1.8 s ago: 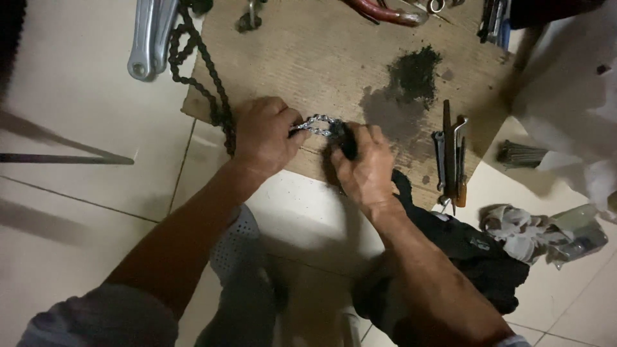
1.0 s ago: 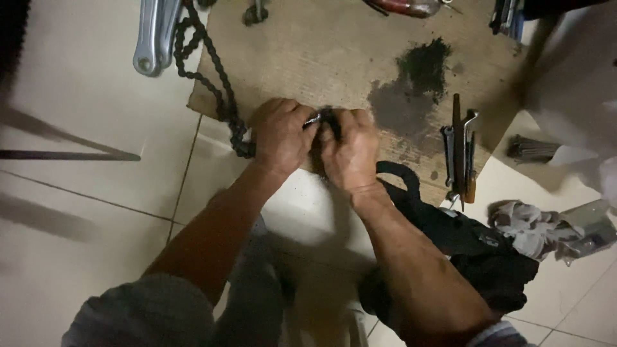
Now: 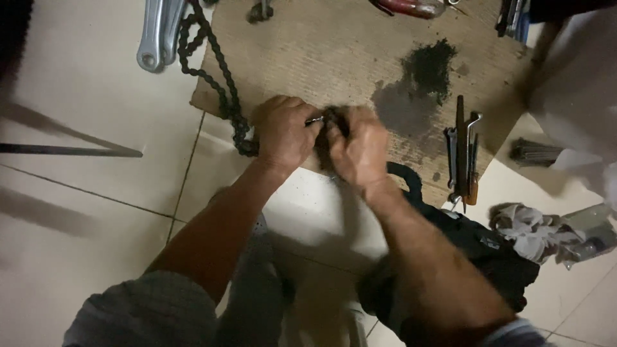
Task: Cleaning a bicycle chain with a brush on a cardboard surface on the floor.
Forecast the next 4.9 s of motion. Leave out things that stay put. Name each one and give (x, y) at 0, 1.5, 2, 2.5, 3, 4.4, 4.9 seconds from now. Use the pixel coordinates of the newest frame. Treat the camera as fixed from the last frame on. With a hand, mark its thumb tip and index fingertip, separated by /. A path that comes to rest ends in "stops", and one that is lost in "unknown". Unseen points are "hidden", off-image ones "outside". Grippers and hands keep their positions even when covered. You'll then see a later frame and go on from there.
metal bicycle chain: (313, 120) (315, 117) (315, 106) (304, 108) (303, 107) (311, 112) (314, 110)
dark scrubbing brush: (335, 123) (347, 99) (348, 131) (322, 114) (317, 109) (340, 98) (334, 121)
left hand: (323, 124)/(317, 114) (320, 123)/(317, 114) (315, 118)/(312, 95) (310, 111)/(305, 103) (308, 110)/(302, 103) (314, 123)/(308, 104) (317, 120)/(316, 102)
right hand: (330, 129)/(339, 125) (349, 91)/(354, 82) (337, 134)/(350, 122) (316, 117)/(322, 111) (321, 114)/(324, 106) (333, 99)/(343, 94) (326, 137)/(340, 106)

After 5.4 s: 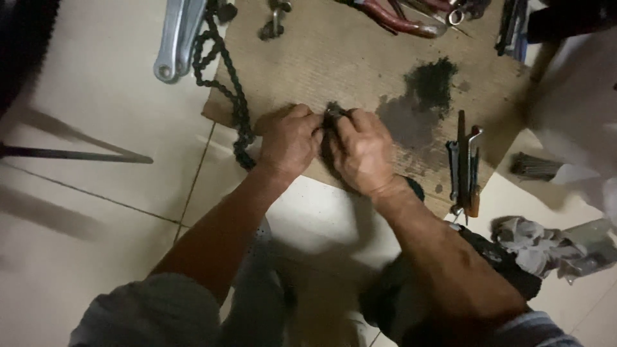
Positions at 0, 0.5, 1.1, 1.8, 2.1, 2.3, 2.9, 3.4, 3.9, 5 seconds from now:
metal bicycle chain: (322, 125) (324, 123) (307, 138) (308, 112) stops
dark scrubbing brush: (333, 120) (339, 118) (332, 122) (340, 113) (321, 110) (324, 110) (341, 102) (330, 112) (340, 106) (329, 102)
left hand: (322, 128)/(320, 123) (326, 129)/(317, 125) (306, 156)/(296, 143) (307, 126)/(295, 115) (309, 126)/(300, 121) stops
right hand: (333, 136)/(338, 127) (342, 137)/(349, 125) (330, 137)/(333, 111) (330, 119)/(336, 98) (319, 121)/(317, 103) (325, 121)/(326, 109) (339, 110)/(346, 105) (324, 125)/(328, 113) (332, 116)/(340, 107) (324, 108)/(329, 99)

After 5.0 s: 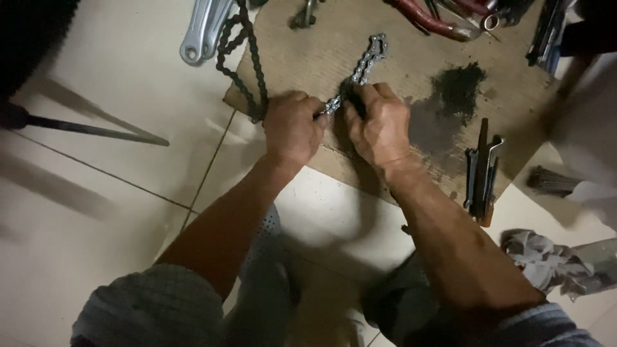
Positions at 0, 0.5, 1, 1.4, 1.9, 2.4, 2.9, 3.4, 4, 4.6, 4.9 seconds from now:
metal bicycle chain: (330, 107) (312, 130) (319, 120) (326, 118) (335, 120) (334, 121) (329, 122) (331, 123) (336, 124) (334, 124) (338, 122)
dark scrubbing brush: (353, 99) (328, 113) (335, 109) (359, 115) (375, 108) (364, 102) (339, 116) (346, 123) (359, 111) (348, 119) (375, 117)
left hand: (328, 119)/(321, 113) (318, 127)/(314, 124) (319, 131)/(314, 122) (334, 128)/(317, 122) (332, 132)/(330, 112) (331, 123)/(328, 117) (332, 127)/(324, 124) (332, 124)/(321, 125) (333, 129)/(322, 126) (330, 117)/(311, 116) (331, 132)/(331, 119)
right hand: (347, 105)/(353, 96) (326, 120)/(332, 109) (335, 123)/(341, 112) (346, 116)/(359, 104) (362, 114)/(378, 95) (360, 106)/(366, 99) (339, 134)/(347, 124) (345, 137)/(353, 129) (347, 128)/(354, 119) (344, 131)/(351, 125) (363, 125)/(375, 109)

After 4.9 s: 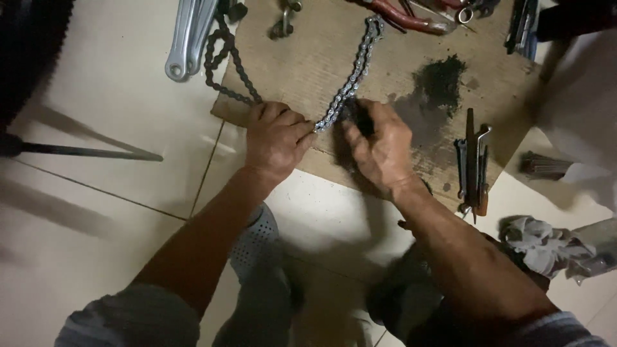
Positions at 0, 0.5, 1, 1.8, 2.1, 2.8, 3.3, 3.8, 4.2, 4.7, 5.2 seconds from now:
metal bicycle chain: (322, 123) (318, 127) (315, 131) (320, 119) (315, 120) (306, 120) (309, 128) (321, 142) (317, 131) (361, 103) (357, 109)
dark scrubbing brush: (357, 116) (334, 121) (352, 127) (351, 132) (353, 133) (320, 131) (357, 124) (361, 113) (338, 140) stops
left hand: (316, 134)/(316, 122) (316, 137)/(317, 124) (305, 138)/(305, 127) (314, 109)/(313, 101) (298, 119)/(306, 106) (294, 122)/(301, 109) (296, 128)/(290, 124) (318, 151)/(311, 144) (317, 85)/(359, 55) (357, 50)/(354, 48) (351, 67)/(338, 40)
right hand: (345, 125)/(356, 108) (331, 134)/(338, 123) (334, 132)/(349, 117) (340, 139)/(350, 121) (343, 139)/(351, 124) (315, 145)/(320, 131) (343, 120)/(360, 115) (345, 124)/(368, 100) (333, 149)/(343, 119) (338, 157)/(335, 123) (338, 163)/(330, 131)

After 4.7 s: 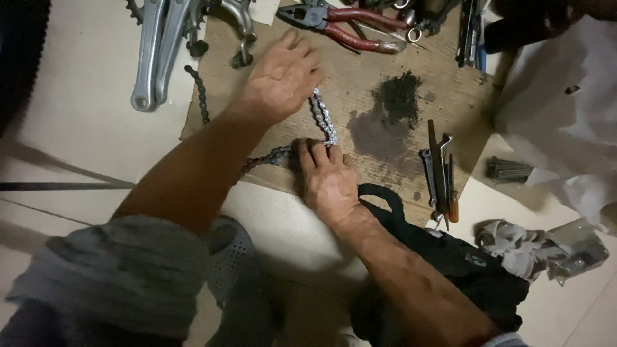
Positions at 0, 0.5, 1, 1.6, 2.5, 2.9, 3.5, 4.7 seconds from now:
metal bicycle chain: (321, 120) (317, 127) (320, 122) (313, 134) (297, 134) (292, 138) (286, 127) (295, 135)
dark scrubbing brush: (303, 155) (307, 155) (309, 159) (306, 160) (309, 166) (309, 163) (307, 159) (318, 160)
left hand: (316, 71)/(315, 68) (311, 87)/(298, 62) (307, 113)/(303, 85) (289, 116)/(330, 100) (295, 97)/(281, 79) (284, 151)/(278, 144) (279, 120)/(274, 114) (305, 110)/(287, 84)
right hand: (307, 173)/(302, 140) (308, 178)/(297, 148) (306, 178)/(294, 158) (310, 178)/(295, 151) (307, 183)/(306, 149) (305, 180)/(306, 145) (308, 189)/(297, 137) (315, 178)/(315, 140)

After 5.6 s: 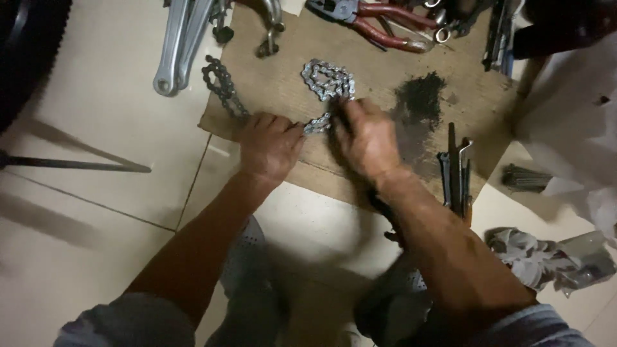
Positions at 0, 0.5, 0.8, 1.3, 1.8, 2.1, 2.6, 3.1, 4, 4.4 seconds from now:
metal bicycle chain: (314, 125) (308, 129) (311, 127) (309, 130) (312, 129) (310, 129) (315, 130) (312, 129) (295, 134) (293, 135)
dark scrubbing brush: (339, 115) (321, 131) (328, 129) (325, 128) (334, 127) (327, 128) (351, 121) (333, 133) (319, 130) (308, 133)
left hand: (303, 132)/(302, 122) (305, 135)/(304, 127) (307, 136)/(303, 129) (306, 138)/(302, 128) (304, 137)/(303, 131) (306, 137)/(305, 128) (304, 137)/(304, 128) (306, 133)/(301, 129) (287, 139)/(284, 134) (285, 140)/(285, 133)
right hand: (337, 125)/(342, 104) (319, 143)/(322, 128) (324, 138)/(330, 130) (324, 144)/(327, 127) (327, 140)/(329, 123) (324, 141)/(320, 123) (351, 132)/(349, 117) (334, 145)/(333, 137) (316, 140)/(328, 129) (308, 150)/(310, 128)

